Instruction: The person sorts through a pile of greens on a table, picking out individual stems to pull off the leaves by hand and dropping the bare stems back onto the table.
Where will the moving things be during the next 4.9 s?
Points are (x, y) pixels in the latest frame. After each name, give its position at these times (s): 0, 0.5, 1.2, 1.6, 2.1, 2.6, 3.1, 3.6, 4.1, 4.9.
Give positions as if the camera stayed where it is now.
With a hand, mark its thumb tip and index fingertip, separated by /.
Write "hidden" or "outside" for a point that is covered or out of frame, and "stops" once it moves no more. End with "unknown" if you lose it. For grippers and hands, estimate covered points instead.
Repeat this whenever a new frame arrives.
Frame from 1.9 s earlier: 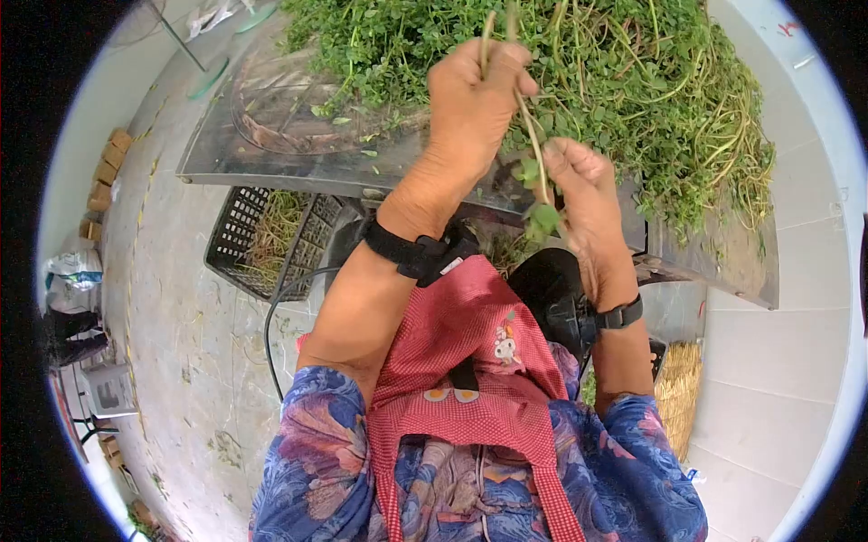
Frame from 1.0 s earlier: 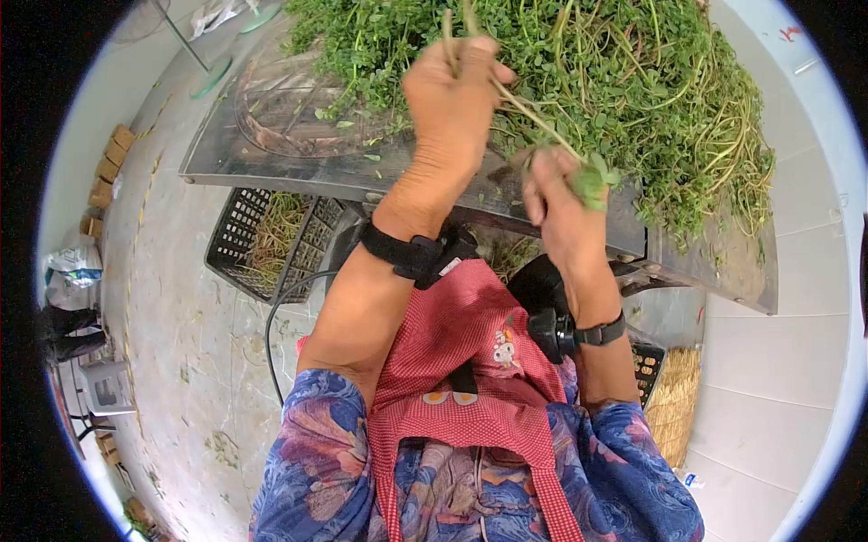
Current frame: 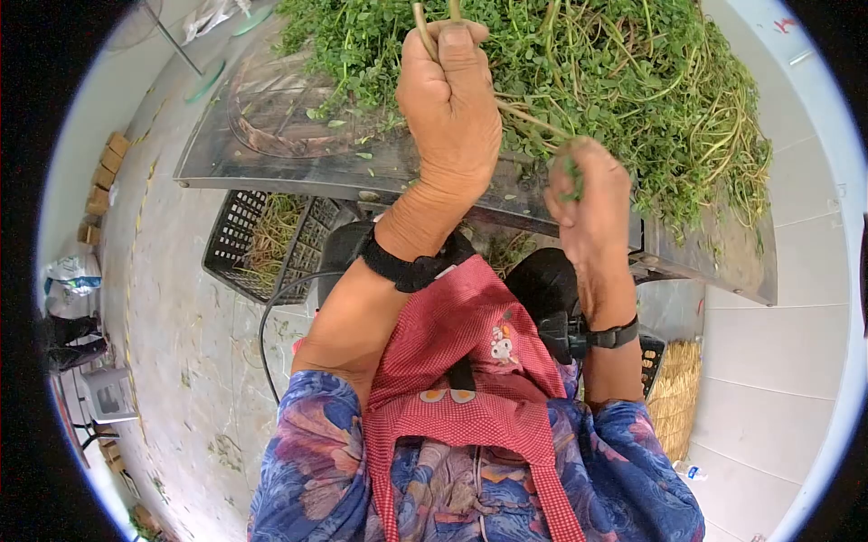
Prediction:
bunch of bare stems: (434, 47) (400, 93) (469, 72) (494, 87) (466, 74) (488, 95) (508, 100) (500, 103) (500, 110) (491, 117)
leafy green sprig: hidden (564, 116) (560, 104) (552, 109) (533, 103) (537, 104) (552, 113) (552, 114) (551, 113) (530, 122)
left hand: (463, 29)/(472, 39) (393, 5)/(395, 57) (508, 50)/(518, 62) (549, 75)/(545, 79) (506, 52)/(506, 65) (530, 68)/(531, 74) (554, 96)/(548, 88) (549, 92)/(538, 91) (554, 106)/(543, 103) (528, 80)/(524, 79)
right hand: (574, 143)/(568, 160) (575, 108)/(579, 107) (598, 97)/(587, 100) (569, 105)/(558, 116) (621, 90)/(596, 100) (554, 92)/(547, 100) (576, 90)/(563, 101) (587, 72)/(569, 66) (584, 69)/(564, 67) (530, 100)/(529, 97)

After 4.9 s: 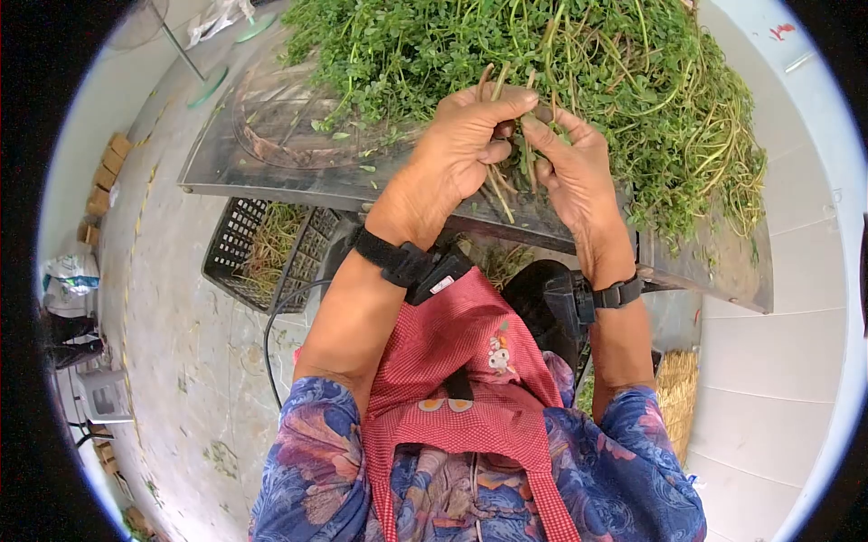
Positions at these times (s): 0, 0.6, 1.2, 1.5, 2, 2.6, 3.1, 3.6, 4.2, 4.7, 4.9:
bunch of bare stems: (491, 133) (468, 122) (446, 114) (439, 114) (424, 106) (469, 127) (481, 133) (485, 140) (493, 139) (475, 133) (481, 128)
leafy green sprig: (529, 138) (526, 132) (501, 119) hidden hidden hidden hidden hidden hidden hidden hidden
leafy green sprig: hidden hidden hidden (530, 124) (529, 121) (550, 118) (549, 126) (549, 119) (548, 119) (543, 109) (543, 111)
handful of plucked leaves: hidden hidden hidden hidden hidden hidden hidden hidden (542, 144) (555, 175) (523, 190)
left hand: (527, 97)/(524, 96) (491, 71)/(498, 76) (464, 57)/(472, 63) (461, 55)/(477, 69) (426, 37)/(449, 59) (510, 77)/(513, 92) (525, 87)/(533, 97) (521, 81)/(530, 92) (525, 86)/(539, 97) (490, 68)/(512, 78) (490, 66)/(514, 76)
right hand: (529, 117)/(527, 114) (615, 144)/(598, 137) (566, 184)/(552, 186) (617, 139)/(601, 149) (550, 136)/(556, 124) (575, 153)/(578, 150) (567, 117)/(554, 119) (584, 90)/(577, 94) (565, 107)/(547, 108) (576, 144)/(558, 150) (522, 158)/(517, 165)

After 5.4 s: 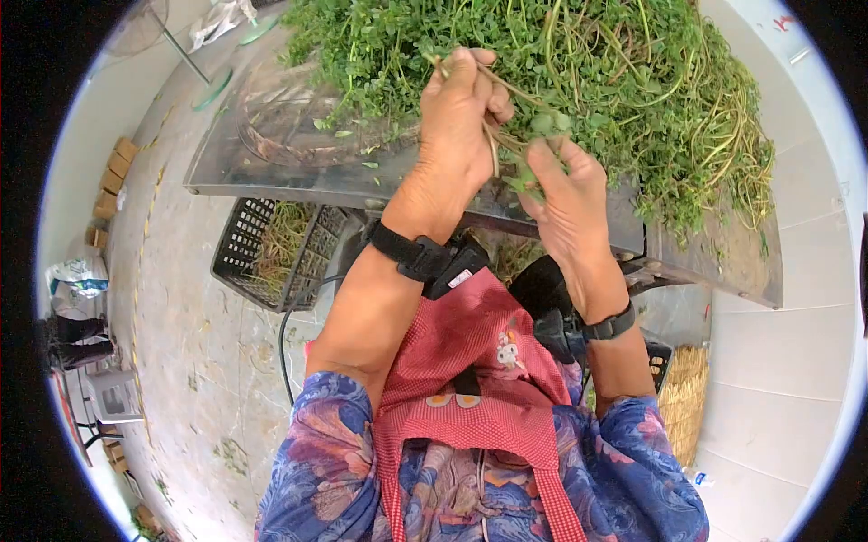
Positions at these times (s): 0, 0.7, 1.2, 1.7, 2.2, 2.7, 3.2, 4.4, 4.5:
bunch of bare stems: (477, 111) (500, 127) (478, 116) (494, 129) (490, 127) (484, 129) (477, 124) (497, 112) (481, 108)
leafy green sprig: (529, 102) (547, 124) (545, 105) (551, 124) (559, 143) hidden hidden hidden hidden
handful of plucked leaves: (526, 176) (568, 168) (600, 156) (579, 155) (593, 157) (677, 221) hidden hidden hidden
left hand: (463, 49)/(490, 60) (519, 57)/(541, 82) (500, 54)/(513, 71) (524, 69)/(532, 87) (508, 64)/(522, 86) (517, 77)/(531, 90) (486, 49)/(505, 76) (542, 86)/(537, 86) (521, 72)/(520, 76)
right hand: (536, 140)/(527, 146) (564, 129)/(549, 136) (617, 121)/(601, 130) (558, 124)/(553, 123) (610, 124)/(593, 124) (700, 196)/(689, 195) (681, 351)/(694, 336) (547, 108)/(549, 104) (552, 104)/(551, 98)

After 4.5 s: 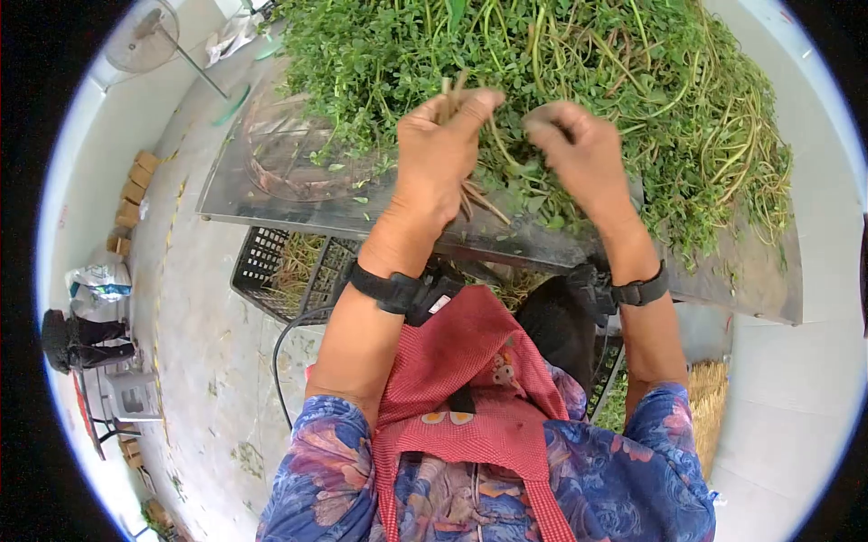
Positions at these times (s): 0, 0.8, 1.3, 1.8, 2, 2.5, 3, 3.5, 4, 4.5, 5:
bunch of bare stems: (456, 142) (465, 146) (465, 145) (452, 141) (462, 145) (457, 141) (444, 139) (452, 136) (402, 132) (408, 143) (458, 153)
leafy green sprig: (505, 149) (519, 152) (515, 142) (528, 125) (515, 146) (510, 144) (511, 140) (514, 141) hidden hidden hidden
leafy green sprig: hidden hidden hidden hidden hidden hidden hidden hidden (541, 179) (543, 158) (540, 146)
left hand: (494, 100)/(496, 103) (511, 97)/(512, 101) (487, 84)/(501, 94) (464, 77)/(485, 85) (483, 87)/(504, 97) (477, 86)/(494, 95) (455, 79)/(475, 84) (475, 82)/(493, 91) (388, 62)/(408, 90) (398, 65)/(416, 105) (473, 84)/(498, 105)
right hand: (535, 129)/(536, 122) (530, 146)/(532, 149) (545, 130)/(523, 132) (563, 115)/(533, 120) (557, 112)/(517, 121) (561, 123)/(533, 137) (553, 144)/(530, 154) (535, 141)/(515, 154) (631, 124)/(631, 140) (564, 173)/(575, 162) (580, 169)/(581, 155)

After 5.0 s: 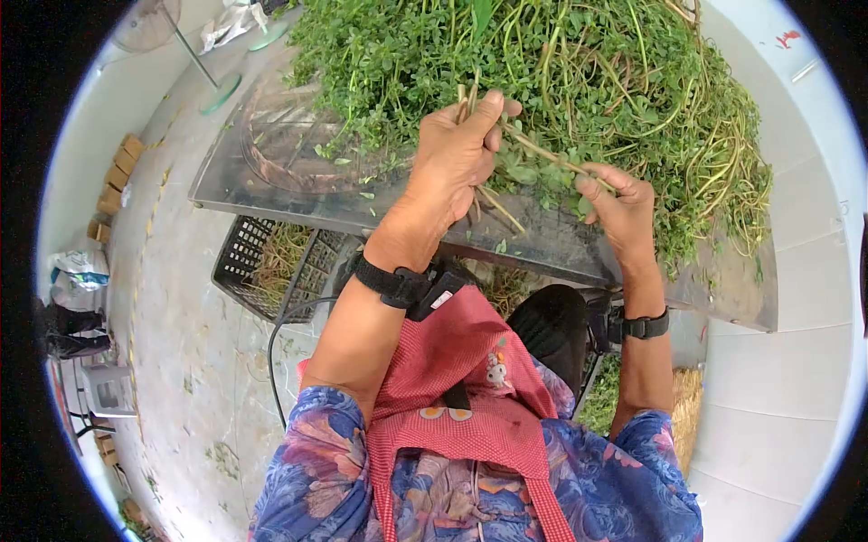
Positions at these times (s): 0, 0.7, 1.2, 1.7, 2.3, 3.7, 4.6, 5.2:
bunch of bare stems: (475, 156) (495, 155) (474, 150) (486, 151) (480, 148) (484, 151) (440, 133) (466, 143)
leafy green sprig: (549, 156) (551, 170) (544, 154) (543, 169) (552, 153) (557, 121) (520, 137) (530, 162)
handful of plucked leaves: hidden hidden (598, 152) (598, 154) (598, 157) (574, 178) (599, 190) (567, 202)
left hand: (496, 94)/(515, 116) (533, 116)/(539, 119) (494, 91)/(516, 104) (512, 97)/(535, 112) (493, 90)/(513, 111) (496, 93)/(514, 103) (428, 70)/(458, 82) (472, 83)/(495, 104)
right hand: (581, 179)/(582, 167) (537, 135)/(534, 146) (611, 108)/(593, 128) (537, 146)/(528, 152) (600, 125)/(586, 130) (584, 134)/(563, 131) (618, 142)/(598, 162) (542, 166)/(527, 168)

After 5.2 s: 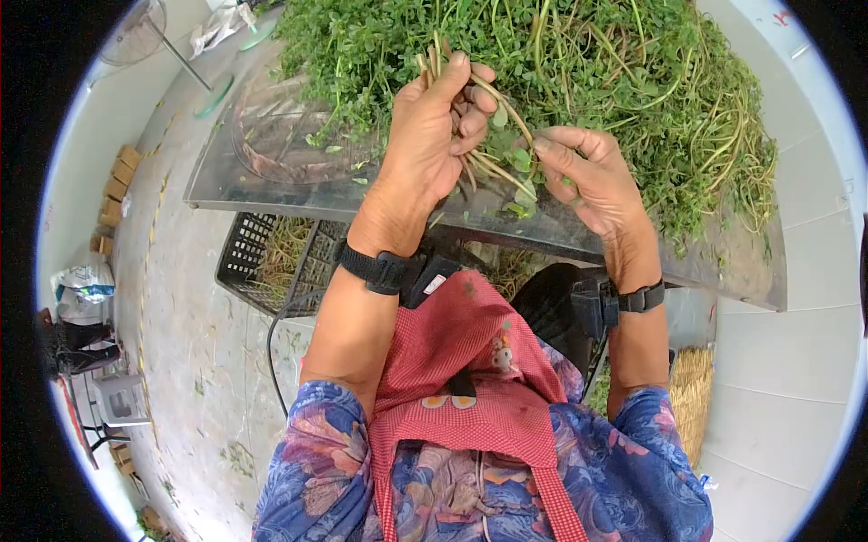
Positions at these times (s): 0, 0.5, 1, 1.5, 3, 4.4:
bunch of bare stems: (456, 119) (468, 121) (458, 117) (381, 112) (467, 144) (479, 148)
leafy green sprig: (525, 135) (511, 106) (501, 117) hidden hidden hidden
handful of plucked leaves: (567, 176) (605, 152) (579, 173) hidden hidden hidden
left hand: (458, 57)/(484, 77) (492, 63)/(507, 89) (464, 56)/(485, 82) (365, 42)/(375, 87) (474, 65)/(459, 115) (497, 72)/(507, 112)
right hand: (538, 139)/(523, 143) (610, 106)/(598, 112) (566, 125)/(556, 118) (480, 148)/(497, 140) (698, 222)/(706, 215) (735, 170)/(738, 166)

